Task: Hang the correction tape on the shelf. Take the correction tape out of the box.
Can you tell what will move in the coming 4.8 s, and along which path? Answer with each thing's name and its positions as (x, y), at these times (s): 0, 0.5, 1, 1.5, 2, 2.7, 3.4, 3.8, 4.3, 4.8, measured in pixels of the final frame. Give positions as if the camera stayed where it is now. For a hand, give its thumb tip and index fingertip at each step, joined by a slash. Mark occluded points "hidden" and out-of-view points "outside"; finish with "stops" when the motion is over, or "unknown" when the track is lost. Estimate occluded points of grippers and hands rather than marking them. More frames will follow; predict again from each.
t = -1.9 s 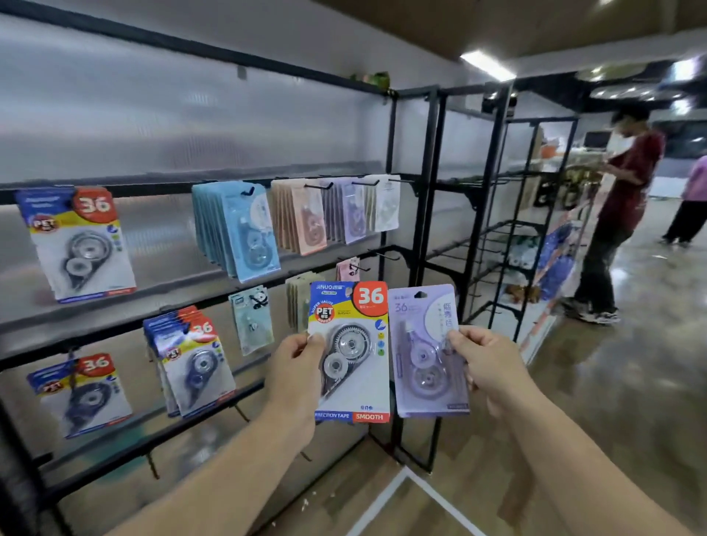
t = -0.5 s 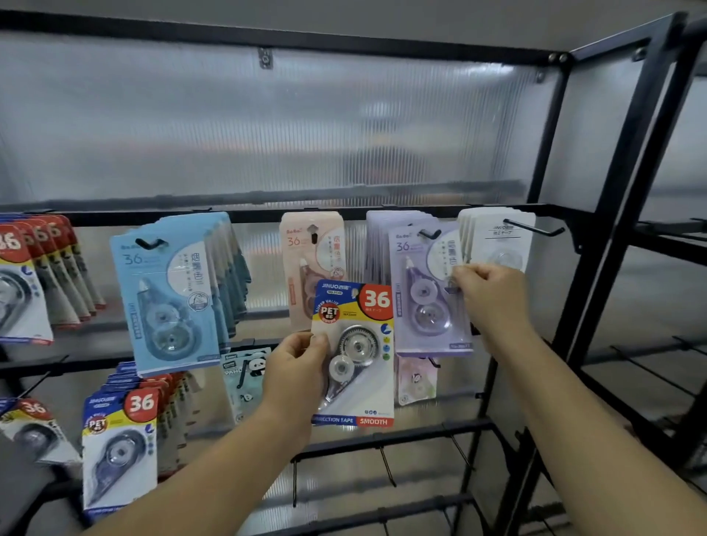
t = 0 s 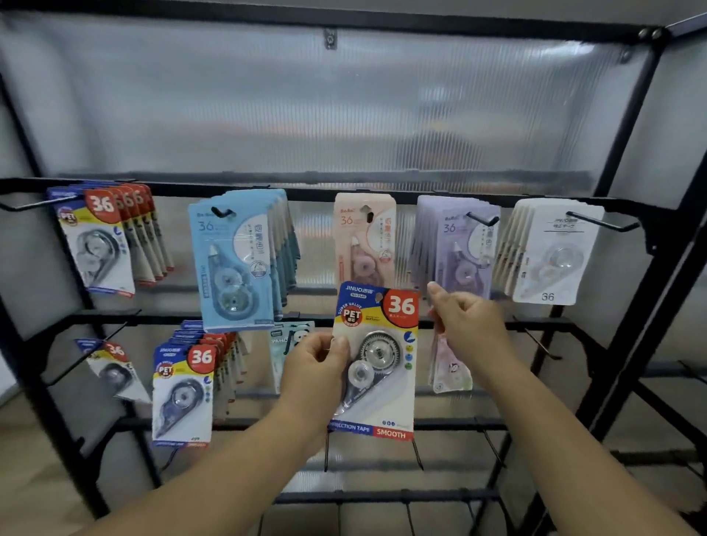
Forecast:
purple correction tape pack: (465, 261) (424, 278) stops
red, blue and white correction tape pack: (373, 361) (147, 392) outside (40, 283) (66, 245) hidden hidden hidden hidden hidden
left hand: (346, 336)/(356, 346) (90, 372)/(92, 390) outside outside outside outside unknown
right hand: (430, 281)/(431, 322) (162, 310)/(168, 334) outside (46, 210)/(67, 236) (77, 202)/(103, 233) outside unknown

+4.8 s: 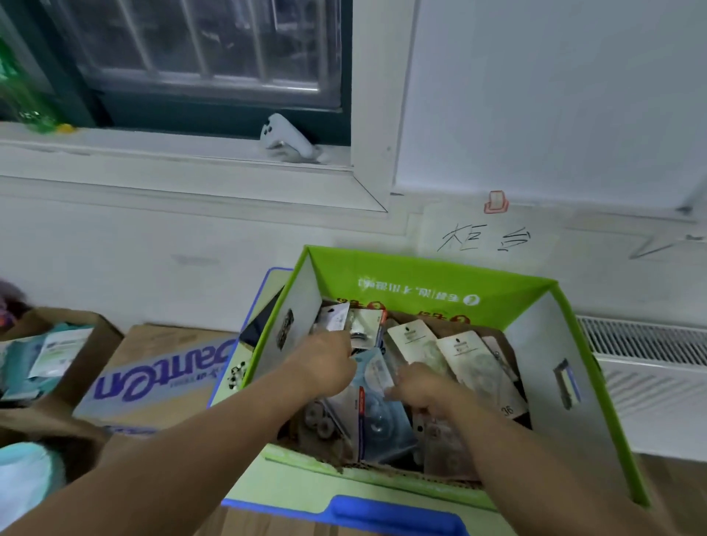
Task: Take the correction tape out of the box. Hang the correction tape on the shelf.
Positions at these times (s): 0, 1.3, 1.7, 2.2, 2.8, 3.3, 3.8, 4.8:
light blue correction tape pack: (379, 407) (442, 287) (631, 381) hidden hidden hidden hidden hidden
green panda correction tape pack: hidden (525, 280) outside hidden hidden hidden hidden hidden
left hand: (351, 355)/(343, 351) (404, 267)/(412, 289) (579, 328)/(580, 365) unknown
right hand: (384, 395)/(396, 396) (537, 285)/(536, 291) outside unknown

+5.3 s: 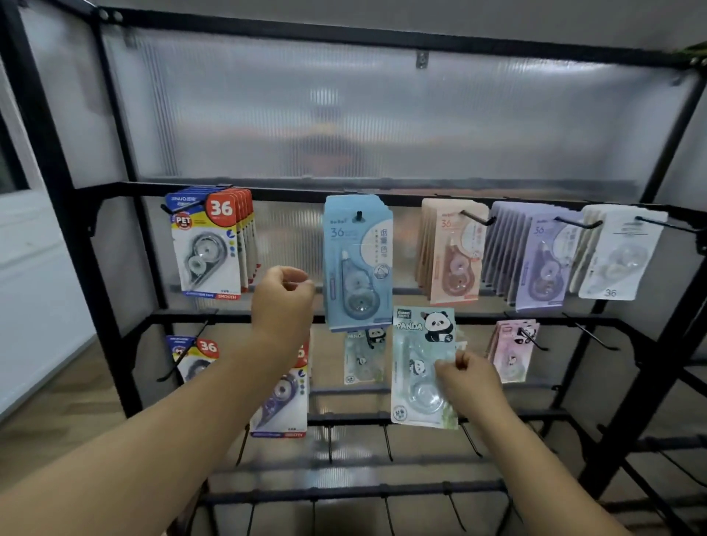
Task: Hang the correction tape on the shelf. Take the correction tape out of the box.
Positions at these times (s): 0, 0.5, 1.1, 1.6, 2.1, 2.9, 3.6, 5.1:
green panda correction tape pack: (424, 368) (378, 392) (369, 361) (363, 355) stops
left hand: (307, 275)/(306, 272) (297, 302)/(304, 301) (289, 312)/(296, 312) (220, 402)/(225, 397) unknown
right hand: (440, 363)/(437, 370) (392, 381)/(390, 391) (381, 356)/(391, 376) (264, 445)/(292, 450) unknown

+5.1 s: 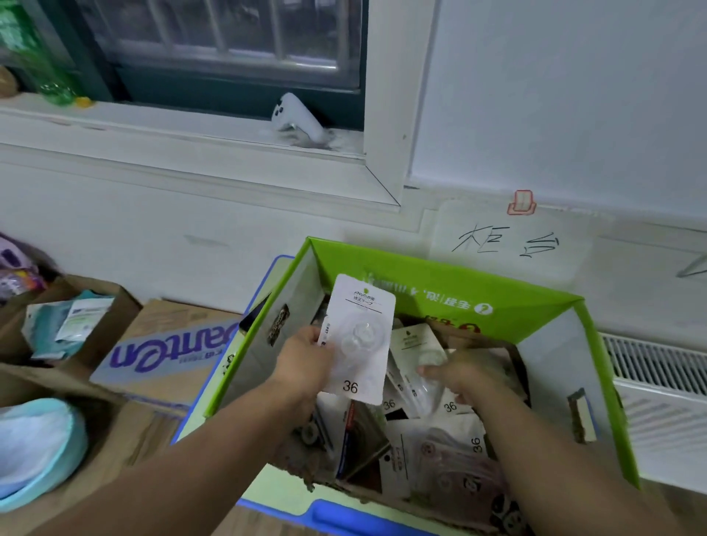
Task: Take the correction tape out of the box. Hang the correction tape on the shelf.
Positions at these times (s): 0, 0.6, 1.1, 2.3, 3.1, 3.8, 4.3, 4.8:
white correction tape pack: (357, 338) (421, 295) outside hidden hidden hidden hidden hidden
white correction tape pack: (420, 365) (507, 314) outside hidden hidden hidden hidden hidden
left hand: (334, 346)/(339, 342) (388, 318)/(395, 309) (530, 517)/(548, 534) unknown
right hand: (415, 366)/(443, 365) (524, 307)/(526, 322) outside unknown

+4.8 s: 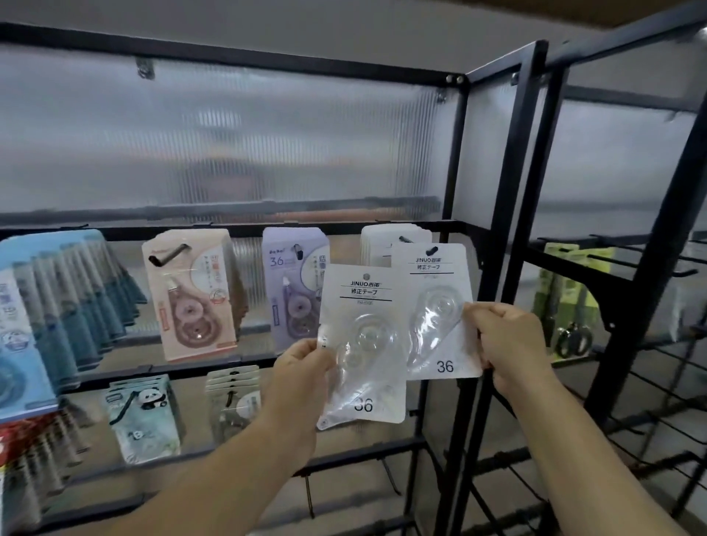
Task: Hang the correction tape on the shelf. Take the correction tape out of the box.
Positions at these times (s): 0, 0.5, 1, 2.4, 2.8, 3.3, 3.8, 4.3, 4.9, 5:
white correction tape pack: (362, 345) (360, 341) (432, 315) (416, 284) hidden hidden hidden hidden hidden hidden
white correction tape pack: (436, 311) (404, 279) (388, 278) hidden hidden hidden hidden hidden hidden hidden
left hand: (335, 364)/(348, 351) (335, 359)/(346, 349) (403, 330)/(415, 323) (313, 408)/(328, 398) outside unknown
right hand: (464, 305)/(460, 310) (432, 270)/(440, 289) (460, 265)/(463, 287) (339, 352)/(362, 382) outside unknown

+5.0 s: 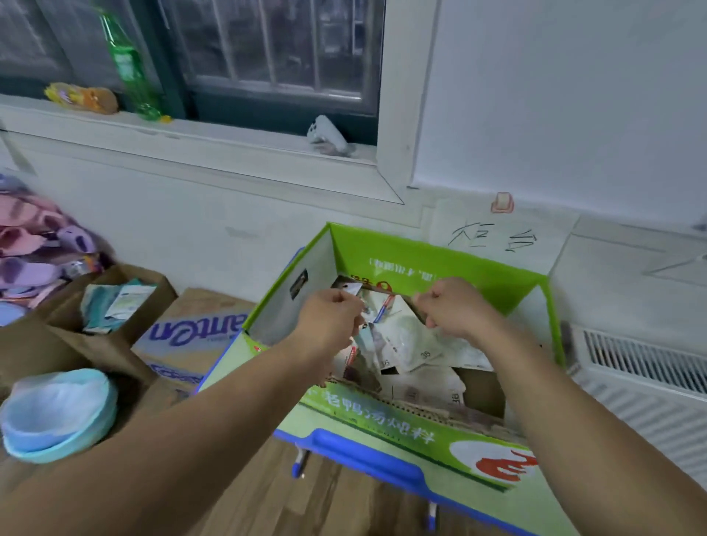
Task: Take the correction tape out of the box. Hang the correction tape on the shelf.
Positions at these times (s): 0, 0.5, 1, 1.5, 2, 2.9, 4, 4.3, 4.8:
red, blue and white correction tape pack: (345, 360) (329, 358) (391, 257) (395, 249) (388, 237) (402, 239) hidden hidden hidden
pink panda correction tape pack: hidden hidden (443, 398) (450, 412) (451, 292) (454, 305) hidden hidden hidden
left hand: (356, 305)/(362, 312) (338, 303)/(345, 306) (379, 284)/(379, 293) (370, 273)/(379, 272) (357, 261)/(369, 260) (373, 265)/(383, 264) unknown
right hand: (413, 294)/(419, 315) (337, 351)/(352, 359) (422, 291)/(421, 288) (446, 401)/(453, 402) (468, 298)/(458, 294) (470, 309)/(462, 306) unknown

